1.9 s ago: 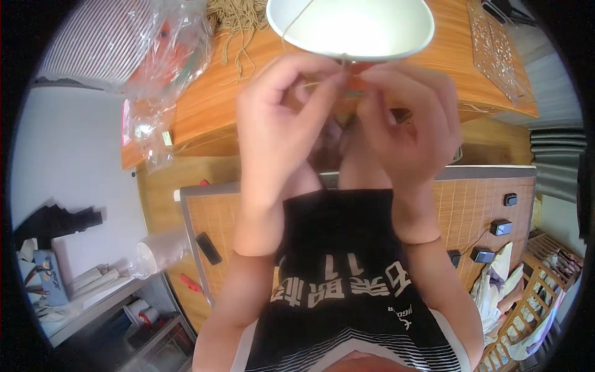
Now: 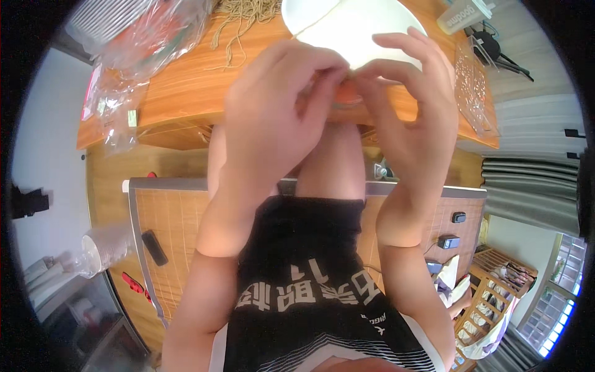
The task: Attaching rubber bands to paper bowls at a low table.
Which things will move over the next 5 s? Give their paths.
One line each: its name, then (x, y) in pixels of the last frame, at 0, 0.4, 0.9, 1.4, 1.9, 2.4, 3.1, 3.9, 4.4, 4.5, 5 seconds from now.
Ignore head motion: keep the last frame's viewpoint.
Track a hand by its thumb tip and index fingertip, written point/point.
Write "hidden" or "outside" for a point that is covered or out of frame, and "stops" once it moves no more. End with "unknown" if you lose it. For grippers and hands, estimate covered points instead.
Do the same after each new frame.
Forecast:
orange paper bucket with white inside: (351, 33) (359, 29) (359, 25) (374, 33) (391, 28) (376, 54) (375, 9) hidden hidden hidden hidden
piece of tan twine: (314, 22) (322, 19) (329, 17) (356, 56) (373, 67) (380, 55) outside hidden hidden hidden hidden
left hand: (327, 71)/(337, 63) (345, 75)/(356, 65) (348, 68)/(352, 60) (331, 46)/(338, 33) (373, 39)/(370, 34) (379, 34)/(366, 27) (296, 75)/(301, 49) (301, 90)/(301, 79) (299, 88)/(301, 81) (296, 87)/(298, 79) unknown
right hand: (373, 80)/(372, 70) (377, 74)/(372, 72) (365, 81)/(365, 64) (365, 78)/(364, 69) (360, 87)/(355, 80) (363, 92)/(364, 73) (424, 68)/(437, 53) unknown

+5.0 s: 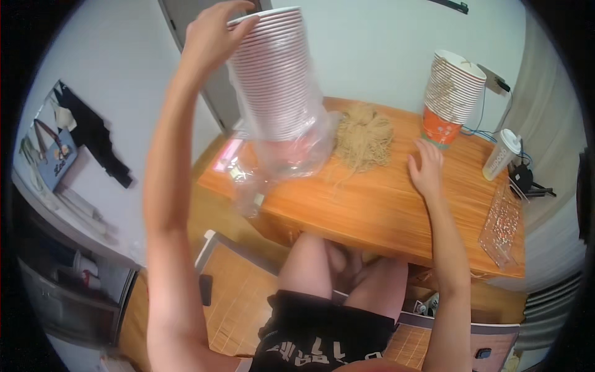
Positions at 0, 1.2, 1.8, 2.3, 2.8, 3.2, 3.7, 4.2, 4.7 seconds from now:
orange paper bucket with white inside: (267, 15) (392, 86) (390, 164) (386, 153) (397, 144) (409, 156) (406, 155) (404, 156) (397, 156)
left hand: (252, 18)/(243, 13) (312, 43)/(321, 34) (348, 161)/(328, 129) (370, 176)/(357, 140) (378, 170)/(379, 153) (370, 180)/(376, 164) (368, 179)/(376, 173) (366, 176)/(372, 169) (362, 179)/(372, 175)
right hand: (412, 156)/(416, 139) (442, 146)/(423, 131) (417, 178)/(407, 141) (399, 164)/(421, 129) (393, 174)/(431, 129) (401, 169)/(444, 135) (412, 158)/(447, 140) (406, 165)/(449, 144) (404, 164)/(437, 141)

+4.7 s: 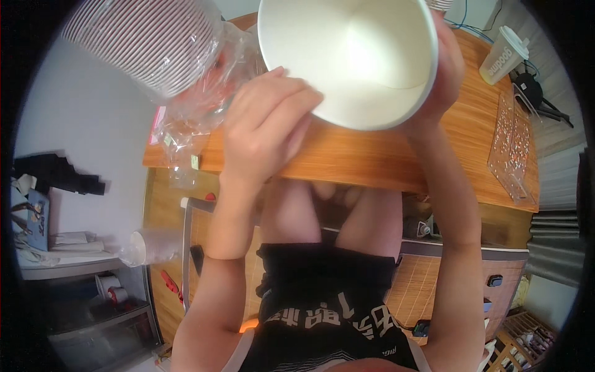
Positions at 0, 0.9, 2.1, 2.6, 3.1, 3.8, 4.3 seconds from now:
orange paper bucket with white inside: (349, 54) (345, 19) (432, 109) (378, 111) (372, 117) stops
piece of tan twine: hidden hidden hidden hidden (315, 237) (259, 279) (284, 250)
left hand: (302, 100)/(312, 92) (364, 94)/(366, 95) (241, 139)/(239, 134) (269, 127)/(265, 116) (259, 327)/(269, 331) (182, 275)/(252, 197) (260, 309)/(280, 220)
right hand: (366, 64)/(416, 22) (334, 76)/(420, 12) (451, 146)/(474, 124) (393, 151)/(440, 117) (345, 263)/(362, 251) (293, 235)/(286, 224) (306, 242)/(288, 237)

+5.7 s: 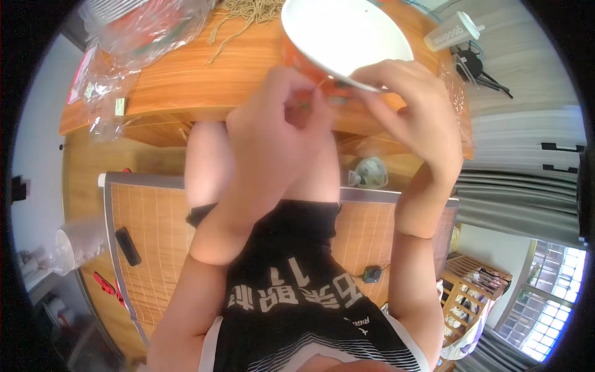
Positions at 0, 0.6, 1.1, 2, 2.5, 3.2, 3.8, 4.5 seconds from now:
piece of tan twine: (322, 84) (319, 79) (331, 62) (306, 91) (312, 84) (318, 73) (319, 73) (323, 66)
left hand: (319, 92)/(310, 94) (316, 86)/(306, 89) (322, 84)/(315, 78) (297, 72)/(300, 75) (294, 62)/(300, 59) (305, 64)/(309, 64) (303, 81)/(300, 72) (301, 86)/(305, 70)
right hand: (365, 93)/(361, 79) (376, 62)/(362, 51) (352, 53)/(345, 47) (305, 105)/(283, 85) (318, 91)/(301, 71) (298, 97)/(306, 84) (317, 96)/(330, 87) (328, 84)/(330, 66)

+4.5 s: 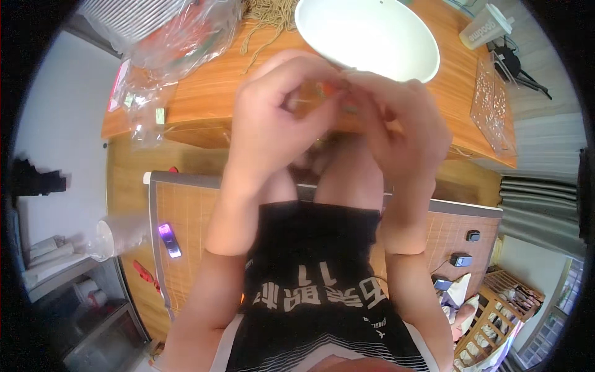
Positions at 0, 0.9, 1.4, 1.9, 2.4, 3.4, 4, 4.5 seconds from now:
orange paper bucket with white inside: (366, 42) (355, 36) (352, 33) (354, 34) (354, 35) (349, 33) (332, 34) (326, 37)
piece of tan twine: (346, 74) (341, 66) (353, 57) (343, 64) (337, 67) (313, 64) (305, 65) (294, 71)
left hand: (327, 96)/(330, 80) (317, 72)/(324, 58) (318, 73)/(329, 57) (314, 65)/(322, 54) (315, 72)/(315, 48) (297, 53)/(300, 52) (290, 46)/(297, 48) (271, 74)/(273, 62)
right hand: (353, 93)/(351, 75) (350, 82)/(357, 58) (369, 66)/(374, 46) (365, 63)/(374, 48) (360, 60)/(371, 46) (328, 73)/(325, 60) (314, 77)/(315, 64) (306, 79)/(310, 68)

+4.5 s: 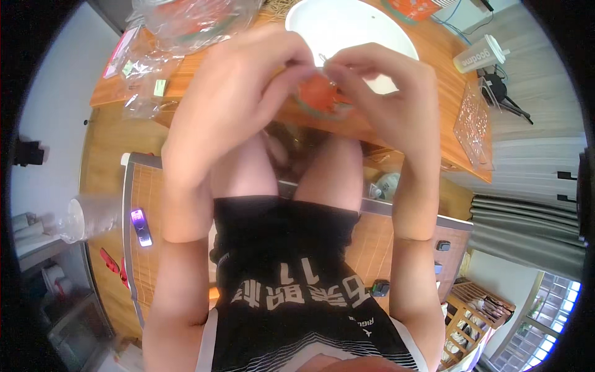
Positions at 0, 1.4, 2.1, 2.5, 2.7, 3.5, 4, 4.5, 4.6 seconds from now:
orange paper bucket with white inside: (348, 42) (370, 66) (378, 42) (367, 46) stops
piece of tan twine: (322, 63) (346, 53) (343, 50) (337, 59) (344, 61) (344, 65) (338, 63) (330, 57) (334, 52)
left hand: (302, 61)/(307, 51) (324, 35)/(319, 32) (337, 29)/(338, 33) (324, 44)/(327, 47) (323, 41)/(328, 44) (314, 28)/(319, 35) (313, 27)/(318, 35) (303, 16)/(310, 26) (309, 16)/(314, 23)
right hand: (330, 73)/(334, 64) (364, 111)/(357, 63) (360, 80)/(347, 63) (350, 71)/(353, 63) (363, 64)/(367, 58) (367, 55)/(362, 50) (361, 64)/(357, 57) (365, 77)/(363, 69) (366, 73)/(365, 60)

